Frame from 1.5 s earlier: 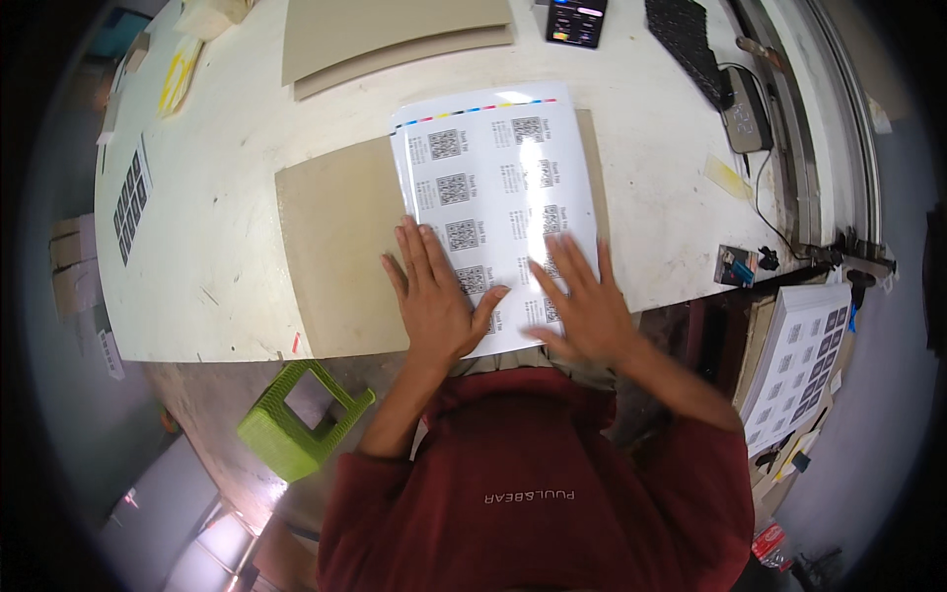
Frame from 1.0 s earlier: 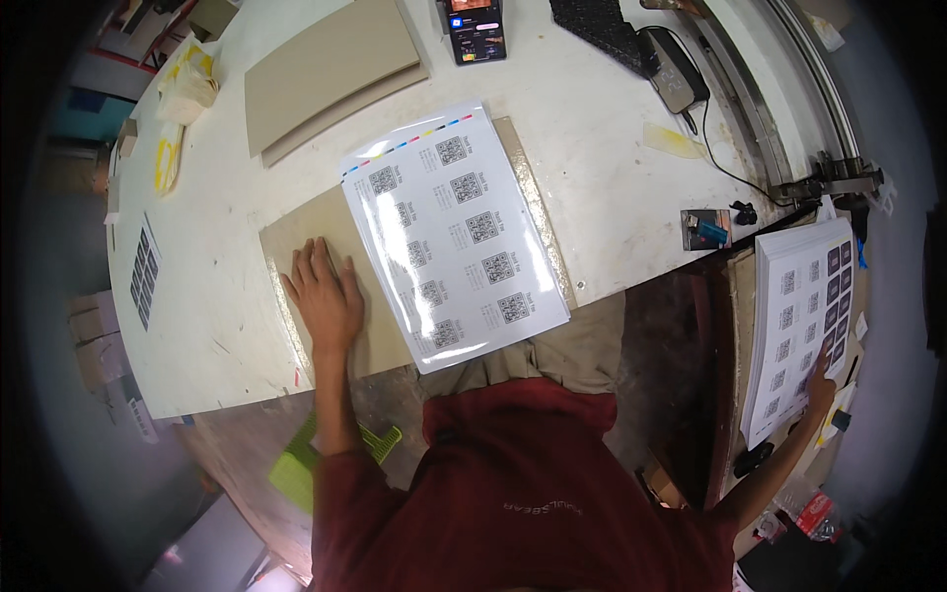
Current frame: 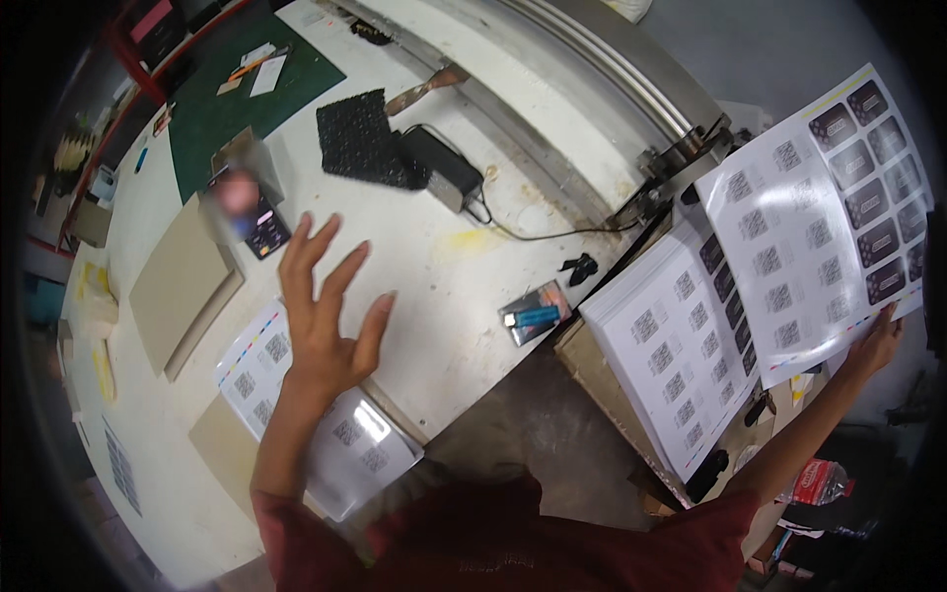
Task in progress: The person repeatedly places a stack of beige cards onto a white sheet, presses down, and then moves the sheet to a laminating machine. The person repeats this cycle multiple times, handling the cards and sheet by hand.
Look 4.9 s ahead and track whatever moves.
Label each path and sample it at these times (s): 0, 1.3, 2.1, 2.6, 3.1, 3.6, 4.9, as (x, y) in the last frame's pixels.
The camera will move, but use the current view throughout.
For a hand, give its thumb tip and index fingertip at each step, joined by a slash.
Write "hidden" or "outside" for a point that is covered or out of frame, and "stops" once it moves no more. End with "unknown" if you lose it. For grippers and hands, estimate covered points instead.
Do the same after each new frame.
glossy printed QR-code sheet: (818, 229) (521, 38) (128, 455) (269, 456) (279, 443) (250, 470) (253, 479)
beige cardboard card: (180, 284) (180, 284) (180, 284) (180, 284) (180, 284) (160, 311) (312, 406)
left hand: (376, 295)/(363, 248) (414, 71)/(401, 68) unknown
right hand: (893, 310)/(898, 310) (720, 103)/(738, 97) (181, 151)/(153, 41) (271, 338)/(251, 321) (240, 323)/(221, 302) (190, 272)/(169, 273) (388, 366)/(386, 347)

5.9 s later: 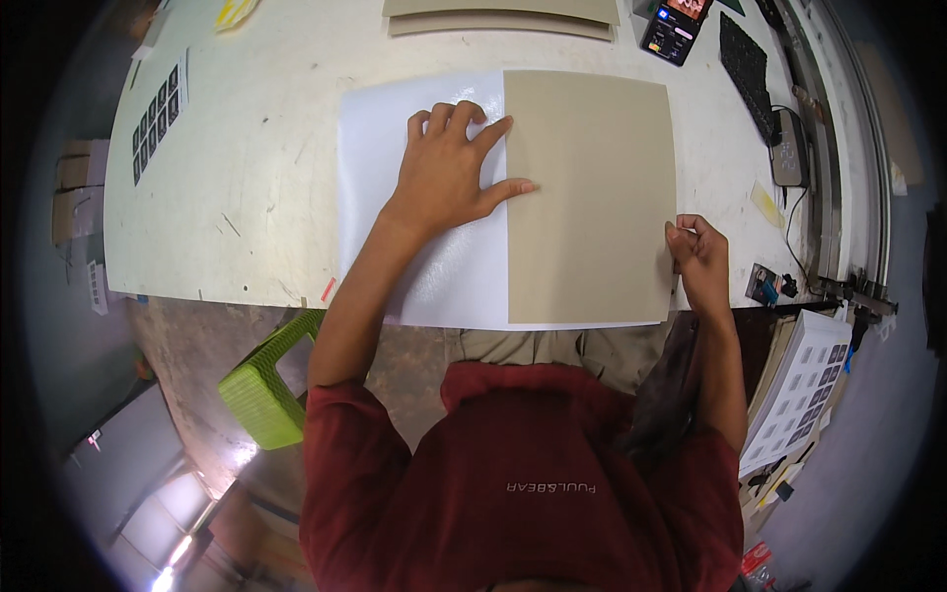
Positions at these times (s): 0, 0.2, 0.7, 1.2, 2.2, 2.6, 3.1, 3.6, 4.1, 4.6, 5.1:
glossy printed QR-code sheet: (494, 219) (494, 217) (493, 219) (492, 230) (492, 204) (587, 199) (582, 198) (577, 197) (584, 217) stops
glossy printed QR-code sheet: (799, 388) (799, 388) (799, 388) (799, 388) (799, 388) (799, 388) (799, 388) (799, 388) (782, 388) (770, 385) (834, 451)
left hand: (526, 186)/(502, 122) (526, 187)/(501, 122) (526, 197)/(501, 123) (528, 213)/(508, 124) (420, 339)/(319, 354) (577, 274)/(515, 190) (573, 282)/(511, 196) (564, 272)/(508, 191) (466, 208)/(436, 166) (442, 140)/(424, 95) (713, 137)/(746, 97)
right hand: (669, 226)/(667, 228) (667, 225)/(667, 231) (665, 226)/(666, 230) (665, 225)/(663, 225) (576, 250)/(594, 213) (699, 201)/(695, 170) (546, 254)/(552, 186) (587, 288)/(615, 225) (800, 424)/(795, 448) (780, 437)/(770, 458) (809, 514)/(804, 518)

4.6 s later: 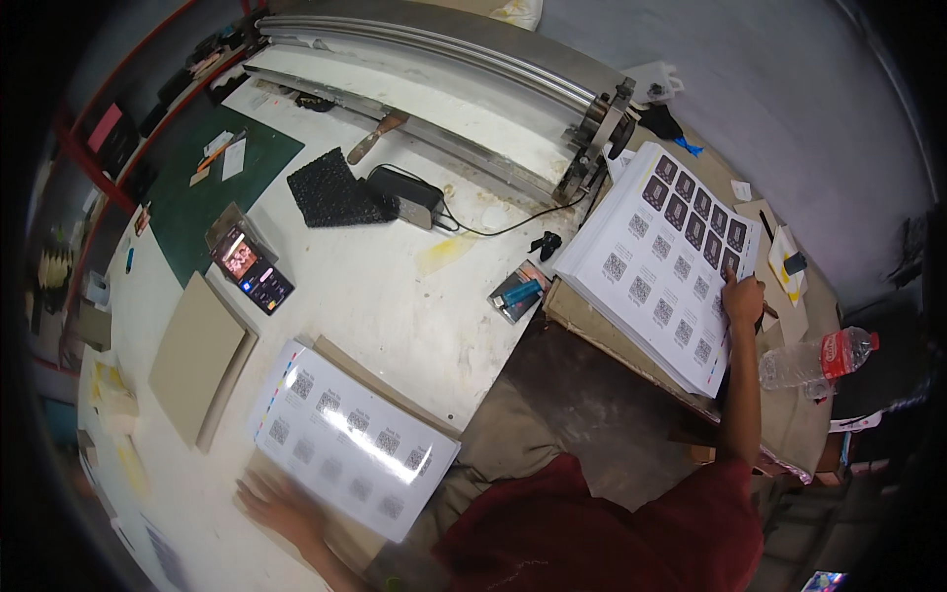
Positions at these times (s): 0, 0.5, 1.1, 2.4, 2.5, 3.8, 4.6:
glossy printed QR-code sheet: (669, 263) (778, 192) (635, 11) (180, 481) (189, 489) (317, 495) (328, 489)
beige cardboard card: (198, 355) (198, 355) (198, 355) hidden hidden (222, 329) (355, 423)
left hand: (280, 480)/(248, 470) (310, 355)/(279, 318) (486, 116)/(469, 113) (200, 585)/(143, 547) (202, 578)/(149, 547) (250, 487)/(234, 481) (293, 455)/(279, 441)
right hand: (728, 270)/(746, 285) (830, 247)/(833, 249) (675, 42)/(681, 39) (377, 200)/(319, 180) (335, 216)/(279, 200) (245, 311)/(237, 275) (389, 377)/(383, 357)

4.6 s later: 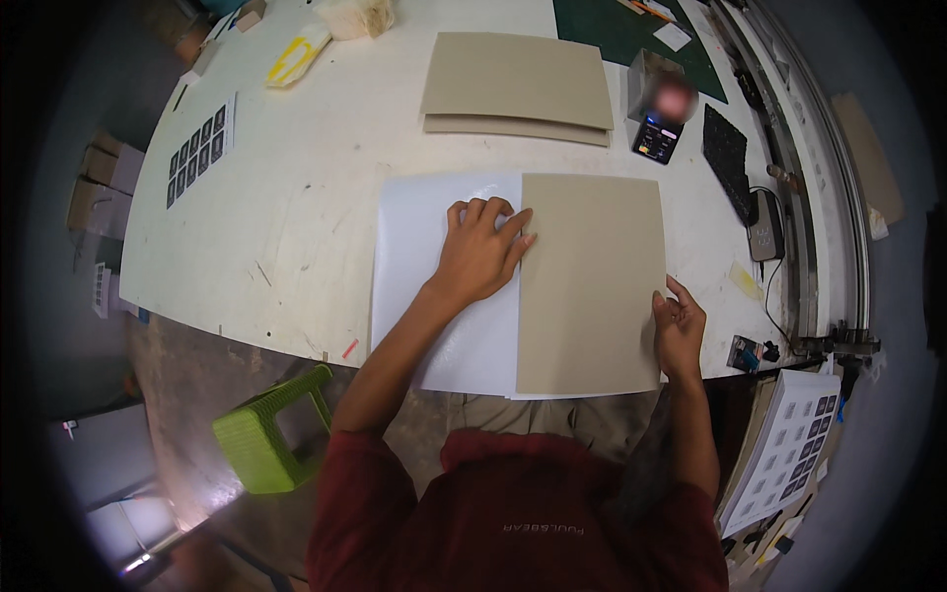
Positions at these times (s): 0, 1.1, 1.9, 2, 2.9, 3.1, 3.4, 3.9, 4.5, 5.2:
glossy printed QR-code sheet: (506, 292) (506, 304) (498, 294) (524, 286) (581, 281) (583, 282) (575, 284) stops
left hand: (526, 237)/(526, 215) (541, 287)/(521, 214) (453, 387)/(362, 393) (551, 366)/(475, 306) (579, 362)/(532, 290) (576, 356)/(530, 287) (573, 351)/(528, 286) (555, 336)/(520, 276) (556, 299)/(503, 262) (547, 223)/(503, 190)
right hand: (656, 295)/(658, 278) (653, 298)/(660, 280) (570, 346)/(579, 317) (604, 340)/(602, 310) (563, 330)/(565, 273) (586, 214)/(613, 166) (587, 375)/(615, 318) (548, 390)/(562, 340) (625, 286)/(650, 258) (635, 222)/(643, 213)

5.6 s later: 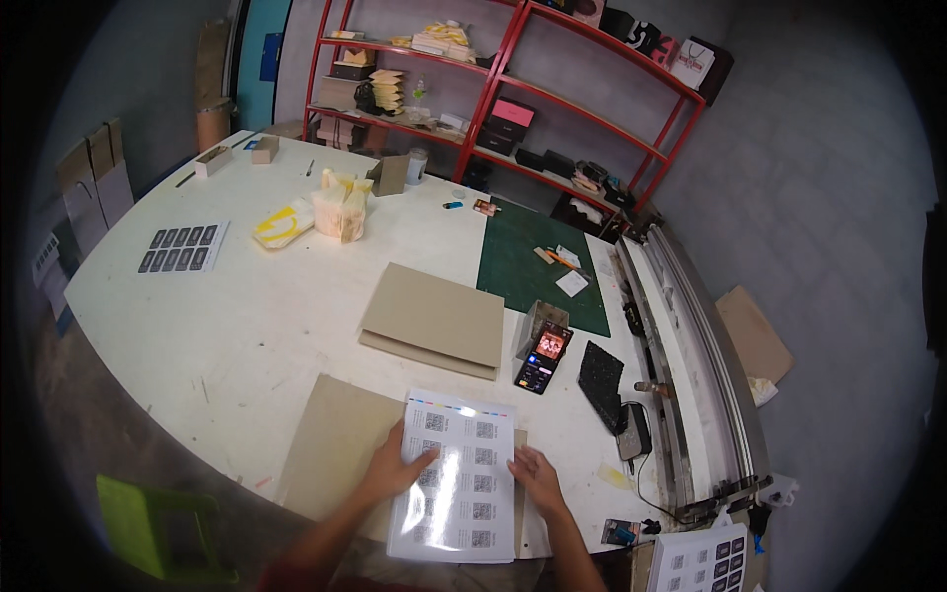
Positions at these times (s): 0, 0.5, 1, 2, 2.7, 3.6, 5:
left hand: (435, 455)/(406, 422) (427, 535)/(392, 501) (427, 536)/(397, 501) (425, 531)/(389, 497) (441, 441)/(404, 416) (434, 440)/(399, 418) (406, 501)/(379, 474)
right hand: (509, 465)/(523, 448) (506, 528)/(524, 519) (509, 531)/(524, 523) (508, 529)/(521, 521) (502, 452)/(517, 450) (497, 457)/(519, 454) (510, 530)/(520, 522)

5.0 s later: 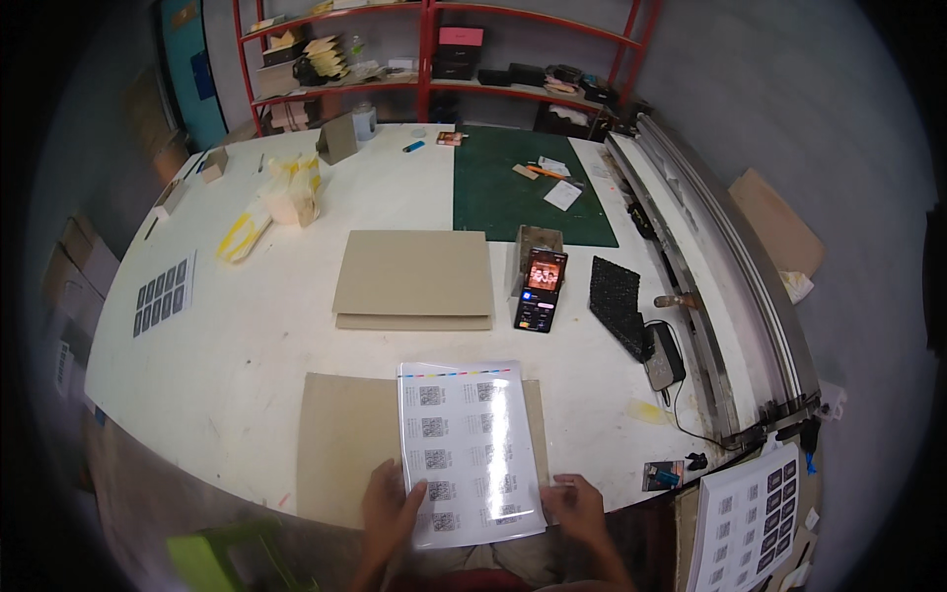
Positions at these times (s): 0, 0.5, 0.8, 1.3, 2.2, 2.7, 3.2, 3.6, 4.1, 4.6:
glossy printed QR-code sheet: (747, 521) (747, 521) (747, 521) (747, 521) (747, 521) (747, 521) (747, 521) (747, 521) outside hidden
left hand: (422, 486)/(390, 462) (430, 462)/(399, 443) (433, 462)/(400, 446) (427, 463)/(390, 445) (448, 475)/(406, 438) (411, 427)/(376, 397) (410, 391)/(380, 366) (397, 401)/(366, 374) (403, 375)/(388, 344) (649, 385)/(663, 357)
right hand: (542, 493)/(553, 480) (536, 447)/(551, 442) (533, 450)/(551, 442) (538, 460)/(548, 448) (566, 468)/(576, 458) (755, 453)/(762, 447) (632, 358)/(643, 347) (736, 449)/(746, 442) (797, 580)/(814, 576) unknown

